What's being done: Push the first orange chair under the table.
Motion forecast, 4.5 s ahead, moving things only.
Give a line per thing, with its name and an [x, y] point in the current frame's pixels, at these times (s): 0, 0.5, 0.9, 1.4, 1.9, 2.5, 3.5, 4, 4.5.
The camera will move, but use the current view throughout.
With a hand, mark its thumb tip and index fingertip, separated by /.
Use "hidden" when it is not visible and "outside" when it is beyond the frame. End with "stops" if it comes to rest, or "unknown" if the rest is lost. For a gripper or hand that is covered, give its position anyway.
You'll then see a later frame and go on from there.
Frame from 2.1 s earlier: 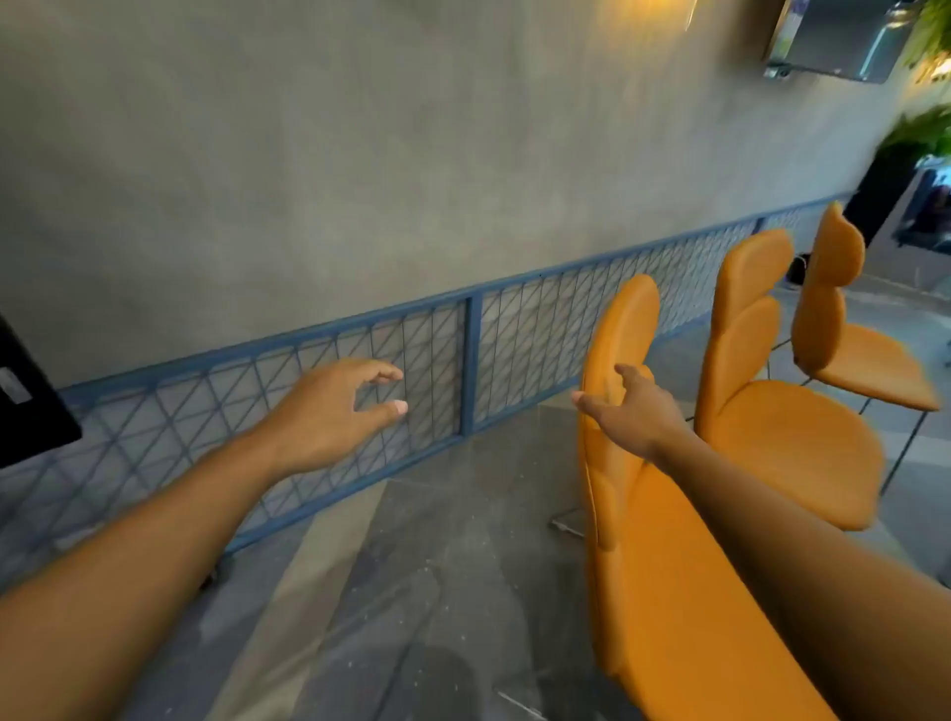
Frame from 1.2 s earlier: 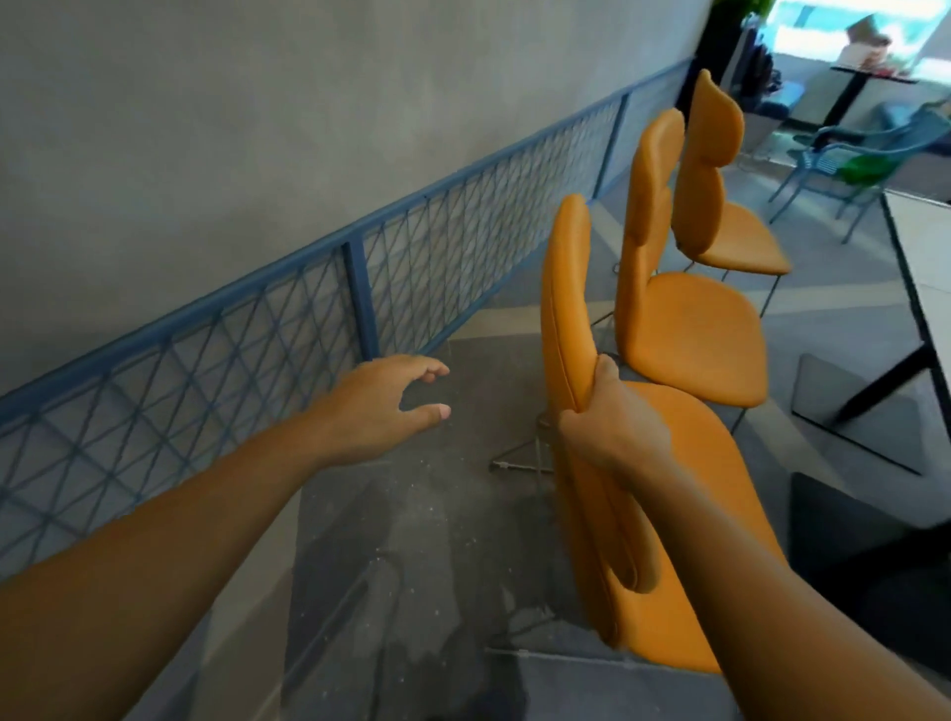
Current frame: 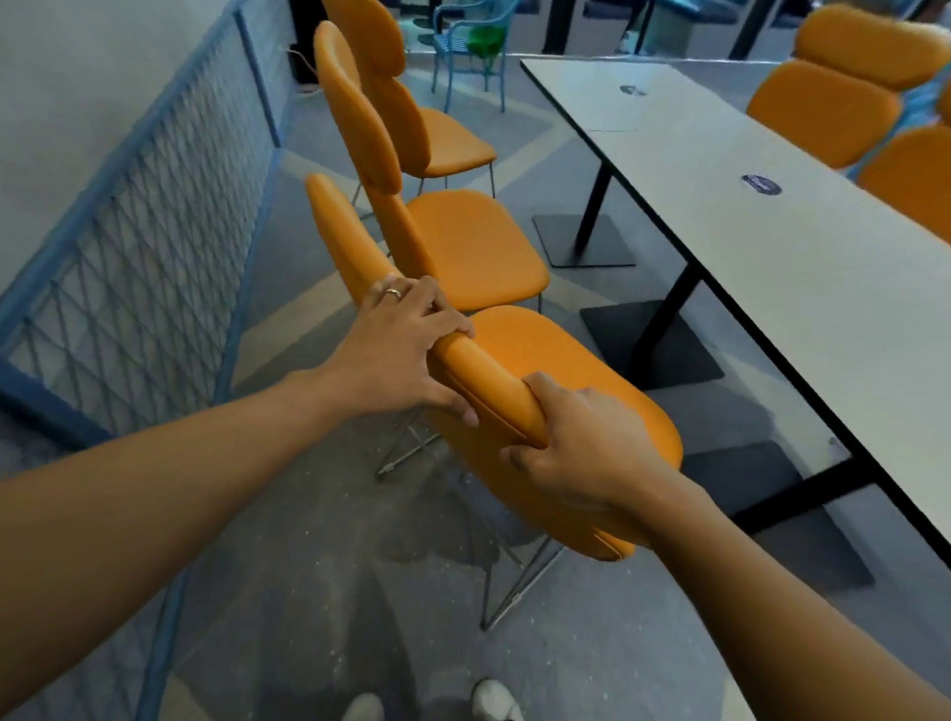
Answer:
orange padded chair: [513, 401] [509, 401] [490, 406] [472, 406] [452, 436] [468, 458] [452, 424] [460, 417] [520, 410]
left hand: [485, 416]/[471, 331] [462, 408]/[471, 339] [458, 407]/[466, 340] [427, 420]/[435, 360] [373, 431]/[399, 372] [377, 439]/[424, 383] [339, 340]/[418, 296] [369, 337]/[419, 295] [454, 337]/[490, 294]
right hand: [496, 444]/[522, 403] [483, 426]/[545, 422] [480, 423]/[555, 430] [459, 444]/[524, 466] [381, 463]/[460, 506] [375, 472]/[455, 524] [339, 355]/[417, 431] [370, 378]/[456, 421] [476, 382]/[556, 430]

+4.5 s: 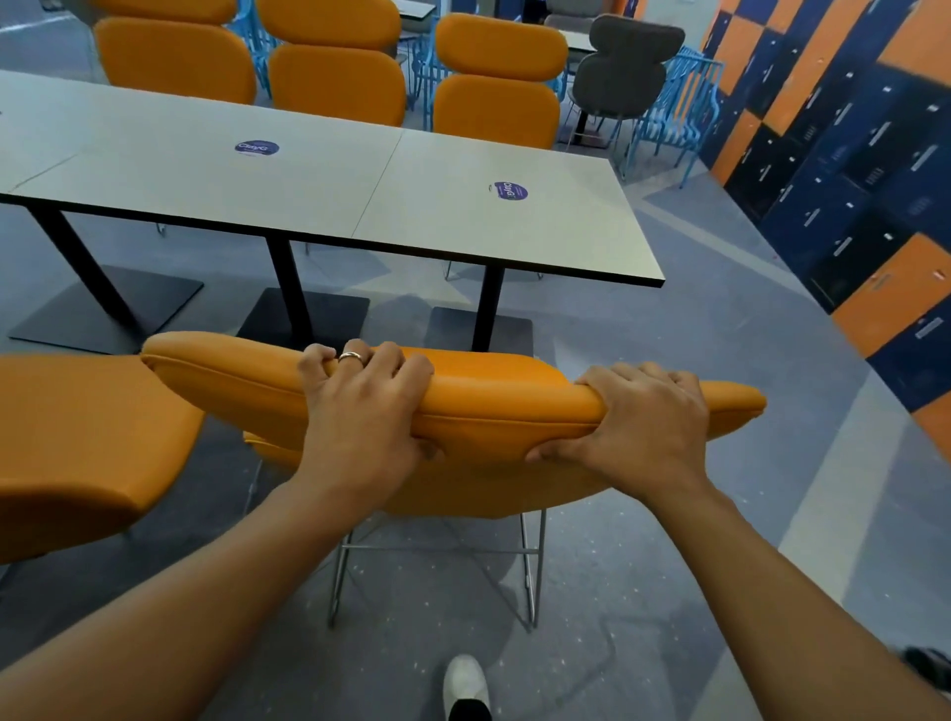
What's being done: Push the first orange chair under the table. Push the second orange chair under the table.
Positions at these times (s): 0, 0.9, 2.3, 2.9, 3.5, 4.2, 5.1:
orange padded chair: [453, 443] [461, 346] [460, 339] [473, 305] [481, 293] [483, 299] [367, 304]
left hand: [433, 451]/[417, 387] [440, 302]/[431, 248] [430, 288]/[421, 238] [451, 250]/[441, 207] [463, 240]/[456, 200] [462, 236]/[455, 185] [104, 402]/[94, 382]
right hand: [526, 442]/[580, 397] [505, 294]/[548, 277] [493, 291]/[531, 276] [507, 253]/[539, 241] [520, 243]/[550, 228] [512, 241]/[538, 224] [217, 426]/[231, 402]

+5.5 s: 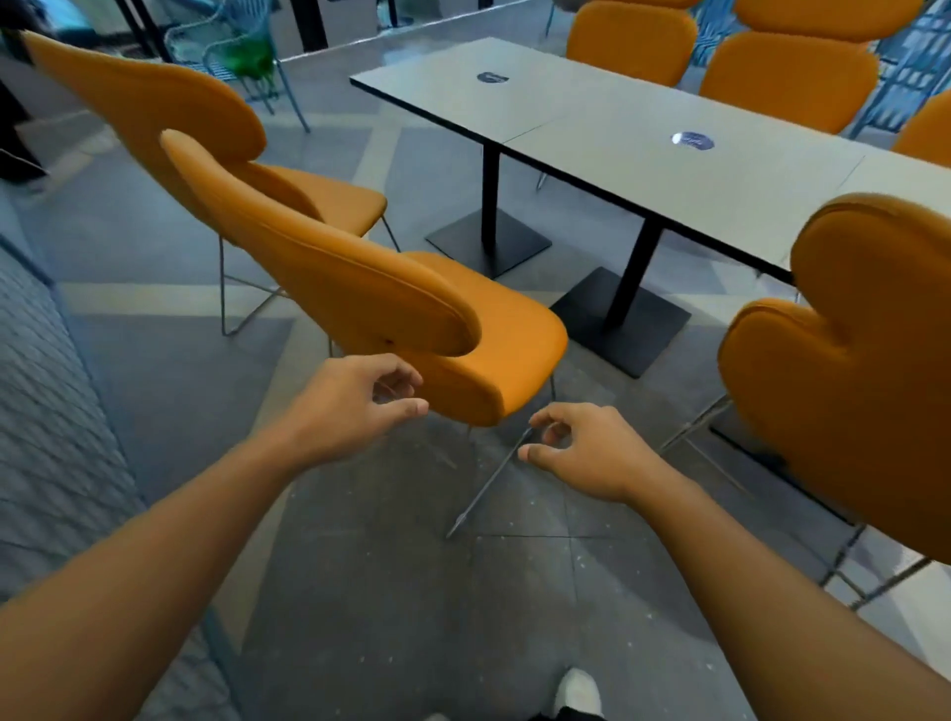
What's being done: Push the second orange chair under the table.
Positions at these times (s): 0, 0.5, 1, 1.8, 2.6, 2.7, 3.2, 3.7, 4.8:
orange padded chair: [394, 312] [394, 312] [385, 305] [378, 300] [438, 280] [445, 278] [453, 280] [442, 283] [462, 287]
left hand: [430, 404]/[426, 384] [324, 288]/[294, 220] [327, 280]/[324, 210] [299, 264]/[310, 212] [463, 247]/[447, 205] [472, 246]/[455, 203] [459, 244]/[452, 192] [384, 236]/[373, 186] [390, 212]/[397, 173]
right hand: [517, 445]/[529, 419] [428, 305]/[470, 251] [373, 290]/[393, 260] [338, 263]/[403, 274] [525, 231]/[556, 226] [536, 229]/[564, 223] [503, 235]/[536, 211] [455, 228]/[518, 227] [427, 243]/[503, 244]

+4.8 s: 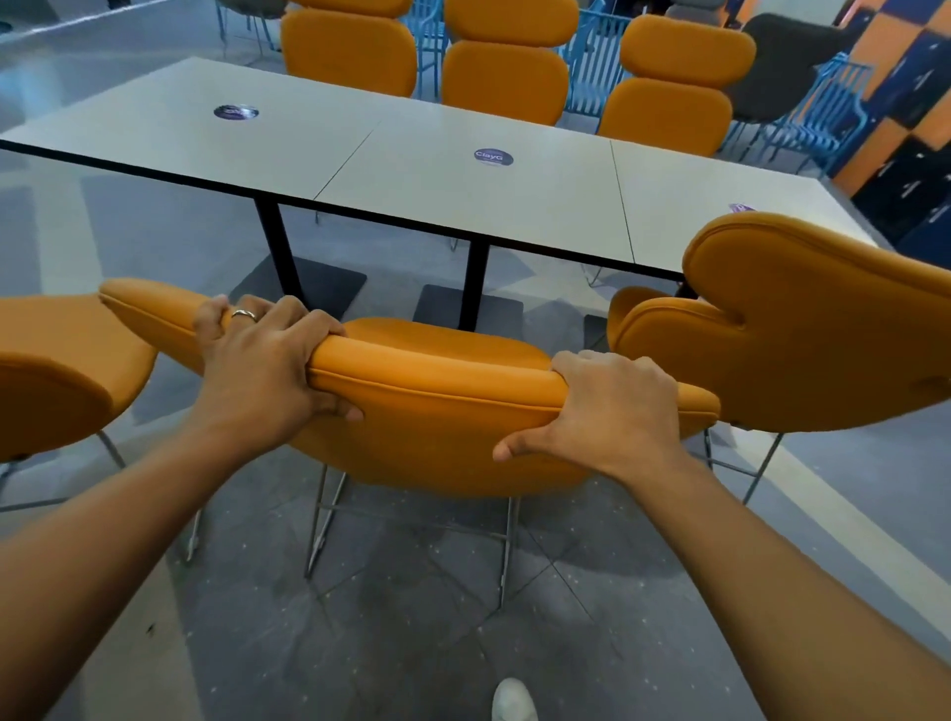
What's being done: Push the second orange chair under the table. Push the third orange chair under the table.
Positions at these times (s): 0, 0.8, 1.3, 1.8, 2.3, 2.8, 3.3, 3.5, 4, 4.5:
orange padded chair: [423, 416] [436, 346] [444, 310] [460, 294] [474, 278] [475, 269] [476, 270] [477, 264] [323, 257] [323, 257]
left hand: [368, 402]/[341, 338] [418, 303]/[392, 253] [405, 251]/[384, 206] [448, 235]/[425, 194] [463, 214]/[438, 175] [456, 205]/[435, 170] [455, 205]/[441, 156] [454, 199]/[440, 147] [380, 212]/[366, 182] [134, 335]/[131, 306]
right hand: [488, 441]/[550, 388] [519, 315]/[562, 289] [492, 266]/[537, 244] [530, 245]/[564, 224] [540, 221]/[571, 204] [530, 214]/[565, 199] [531, 214]/[564, 200] [526, 201]/[552, 186] [459, 224]/[464, 215] [262, 354]/[278, 345]

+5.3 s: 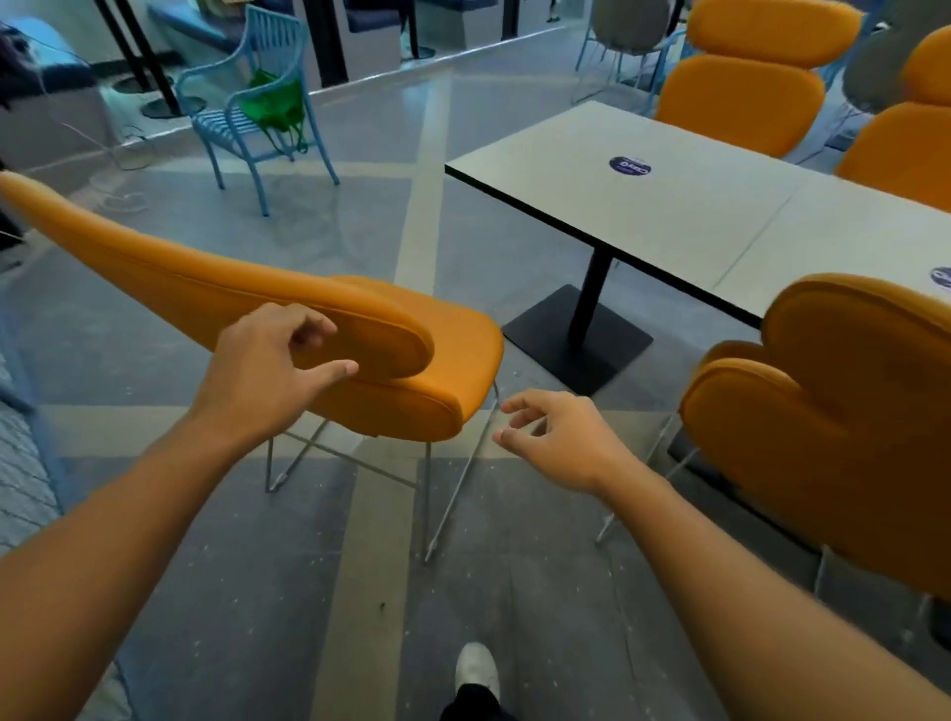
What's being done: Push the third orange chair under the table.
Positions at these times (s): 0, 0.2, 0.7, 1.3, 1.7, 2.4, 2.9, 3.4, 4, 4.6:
orange padded chair: [334, 342] [332, 340] [320, 343] [317, 332] [341, 322] [367, 317] [372, 336] [394, 361] [390, 374] [398, 348]
left hand: [357, 365]/[333, 331] [318, 324]/[280, 256] [245, 323]/[242, 256] [239, 310]/[232, 257] [305, 292]/[287, 246] [365, 284]/[335, 245] [348, 318]/[325, 273] [343, 358]/[336, 302] [311, 355]/[325, 284] [340, 316]/[335, 262]
right hand: [494, 425]/[502, 403] [438, 363]/[450, 330] [318, 326]/[348, 288] [287, 300]/[351, 283] [356, 276]/[405, 259] [422, 275]/[465, 261] [402, 306]/[465, 307] [397, 369]/[474, 375] [381, 396]/[461, 392] [397, 334]/[459, 321]

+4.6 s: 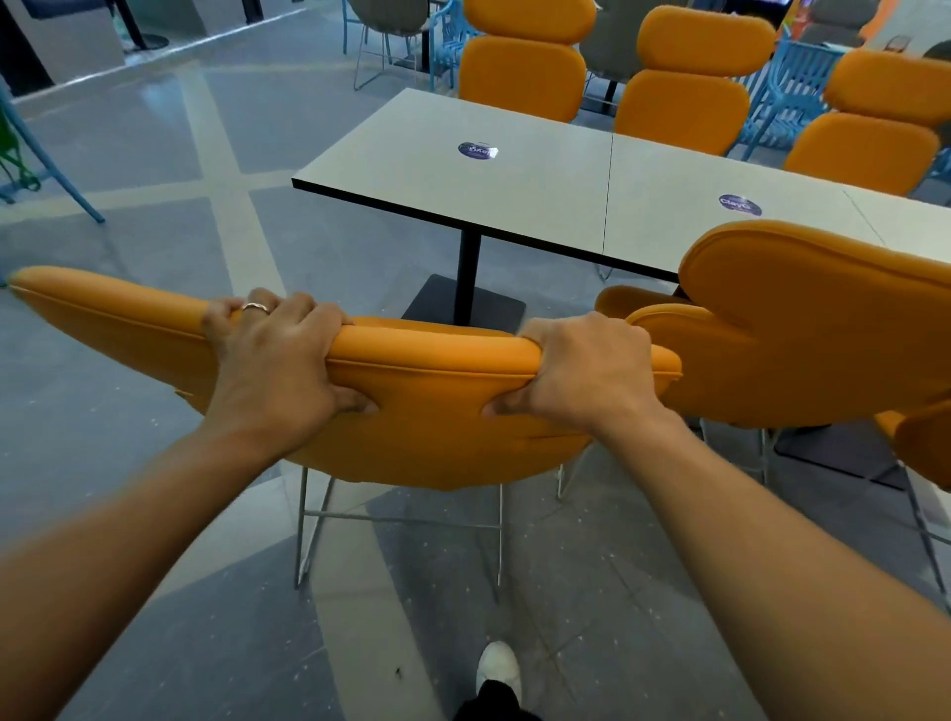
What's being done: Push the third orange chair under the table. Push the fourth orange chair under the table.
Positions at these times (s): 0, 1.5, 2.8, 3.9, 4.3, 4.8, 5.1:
orange padded chair: [394, 404] [419, 320] [428, 304] [408, 315] stops
left hand: [373, 398]/[340, 336] [419, 219]/[397, 181] [412, 182]/[397, 144] [117, 101]/[123, 95] [147, 85]/[153, 80] [203, 48]/[209, 47] [224, 40]/[229, 40]
right hand: [473, 396]/[524, 358] [480, 222]/[515, 207] [458, 193]/[491, 181] [209, 68]/[228, 80] [231, 78]/[247, 88] [263, 64]/[274, 75] [273, 54]/[284, 65]

